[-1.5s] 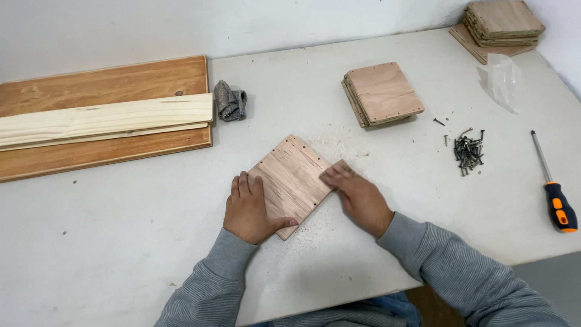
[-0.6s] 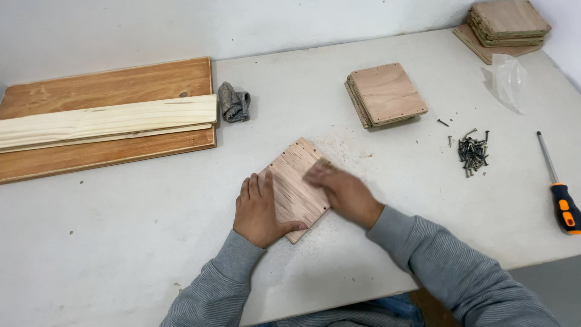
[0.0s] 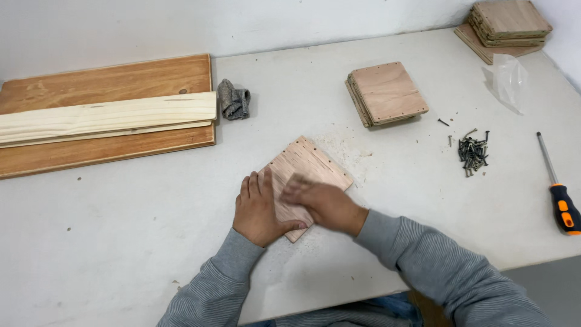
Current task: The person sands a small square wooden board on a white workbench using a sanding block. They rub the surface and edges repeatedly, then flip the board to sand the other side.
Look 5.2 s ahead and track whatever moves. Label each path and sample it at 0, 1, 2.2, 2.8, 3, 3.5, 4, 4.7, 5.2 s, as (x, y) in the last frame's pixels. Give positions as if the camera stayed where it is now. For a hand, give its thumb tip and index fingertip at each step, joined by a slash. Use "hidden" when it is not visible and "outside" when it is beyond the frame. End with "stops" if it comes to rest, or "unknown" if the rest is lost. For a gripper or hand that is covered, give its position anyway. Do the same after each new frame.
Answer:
small brown sanding block: (294, 188) (276, 173) (347, 181) (354, 176) (319, 216) (356, 179) (319, 216) (306, 220) (330, 164)
left hand: (309, 225)/(267, 171) (307, 227)/(266, 172) (306, 221)/(266, 174) (305, 220)/(267, 175) (304, 221)/(267, 175) (305, 220)/(268, 175) (298, 210)/(267, 176) (282, 198)/(265, 179) (279, 195)/(266, 176)
right hand: (295, 200)/(281, 199) (274, 190)/(262, 188) (349, 195)/(335, 186) (353, 189)/(341, 181) (325, 231)/(307, 229) (357, 192)/(344, 185) (325, 232)/(308, 231) (311, 236)/(296, 235) (332, 176)/(319, 170)

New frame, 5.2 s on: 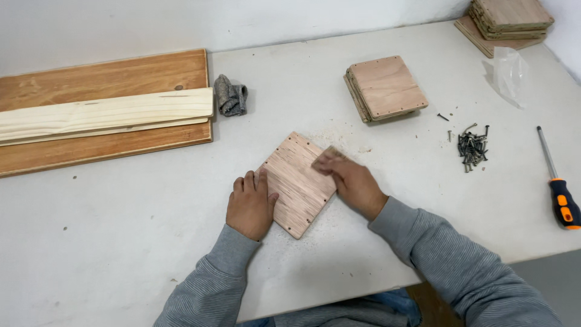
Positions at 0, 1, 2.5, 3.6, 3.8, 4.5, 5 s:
small square plywood board: (295, 184) (296, 184) (313, 180) (306, 198) stops
small brown sanding block: (328, 160) (303, 200) (380, 140) (325, 179) (323, 180) (310, 204) (309, 206)
left hand: (276, 191)/(262, 172) (278, 191)/(260, 171) (302, 208)/(307, 197) (282, 243)/(324, 220) (281, 242)/(319, 221) (307, 245)/(296, 182) (309, 239)/(297, 182)
right hand: (330, 172)/(316, 165) (306, 209)/(294, 212) (395, 134)/(388, 125) (331, 190)/(320, 185) (329, 190)/(318, 184) (318, 215)/(299, 214) (311, 217)/(299, 204)

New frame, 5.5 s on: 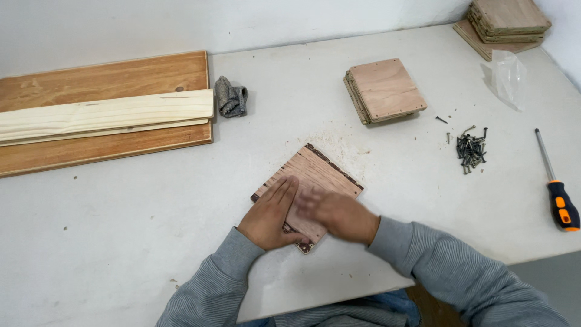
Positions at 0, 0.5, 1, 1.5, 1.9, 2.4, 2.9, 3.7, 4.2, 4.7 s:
small brown sanding block: (310, 200) (333, 175) (310, 215) (334, 188) (348, 184) (338, 216) (337, 219) (323, 204) (313, 158) (284, 183)
left hand: (311, 243)/(297, 184) (310, 243)/(298, 185) (309, 245)/(296, 186) (311, 249)/(300, 188) (311, 247)/(300, 188) (311, 245)/(301, 188) (311, 246)/(300, 189) (310, 246)/(299, 188) (305, 238)/(275, 175) (300, 231)/(263, 175)
right hand: (311, 217)/(294, 213) (328, 191)/(312, 181) (313, 234)/(293, 227) (337, 202)/(318, 196) (347, 200)/(332, 189) (339, 231)/(321, 227) (340, 236)/(322, 232) (323, 221)/(304, 216) (313, 171)/(298, 162) (280, 201)/(263, 196)

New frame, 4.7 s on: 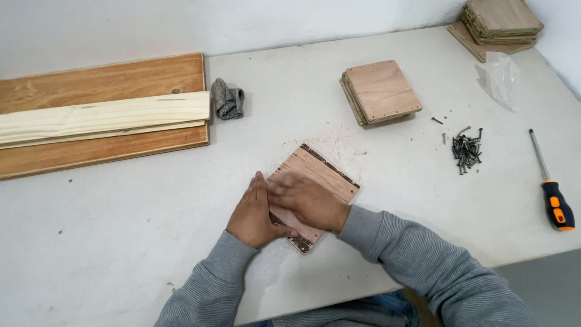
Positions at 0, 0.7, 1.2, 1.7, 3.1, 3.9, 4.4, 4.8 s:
small brown sanding block: (282, 185) (280, 183) (302, 154) (277, 194) (282, 206) (318, 182) (322, 197) (325, 226)
left hand: (299, 234)/(261, 178) (300, 236)/(261, 175) (301, 234)/(263, 170) (300, 237)/(264, 171) (297, 236)/(272, 178) stops
right hand: (279, 203)/(261, 199) (274, 200)/(259, 197) (295, 164)/(283, 157) (267, 216)/(253, 218) (277, 226)/(265, 226) (318, 195)/(301, 189) (323, 212)/(305, 207) (327, 246)/(309, 239)

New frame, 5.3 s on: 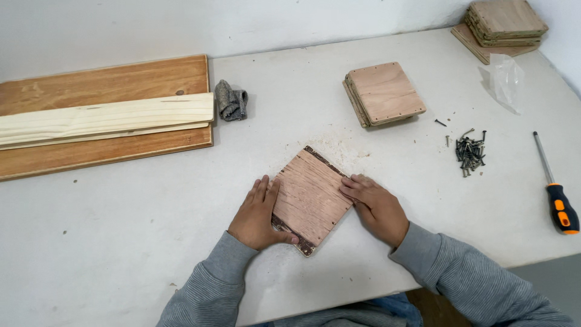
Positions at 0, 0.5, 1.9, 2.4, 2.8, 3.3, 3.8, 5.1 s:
small brown sanding block: (354, 187) (333, 231) (321, 212) (321, 184) (292, 210) (307, 162) (288, 181) (296, 164)
right hand: (356, 199)/(340, 188) (336, 246)/(319, 247) (323, 230)/(305, 226) (316, 196)/(302, 193) (296, 225)/(275, 223) (308, 174)/(293, 167) (286, 192)/(269, 189) (295, 175)/(279, 169)

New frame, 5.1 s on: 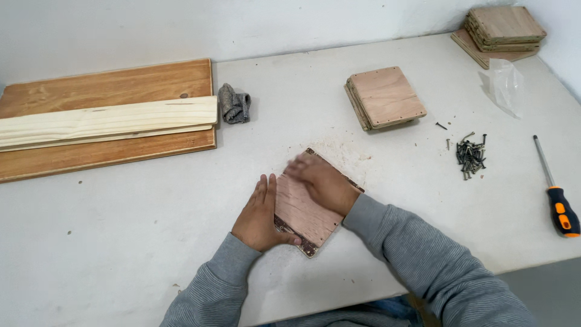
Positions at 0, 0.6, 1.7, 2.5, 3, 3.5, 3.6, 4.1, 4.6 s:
small brown sanding block: (300, 167) (287, 210) (312, 207) (343, 191) (337, 216) (342, 216) (335, 231) (351, 207) (361, 192)
left hand: (304, 242)/(273, 178) (304, 243)/(273, 179) (303, 243)/(286, 185) (299, 230)/(285, 185) stops
right hand: (299, 178)/(283, 172) (288, 229)/(269, 231) (314, 220)/(297, 221) (345, 204)/(327, 195) (337, 230)/(320, 228) (339, 229)/(323, 225) (351, 236)/(323, 241) (350, 221)/(334, 213) (363, 206)/(348, 194)

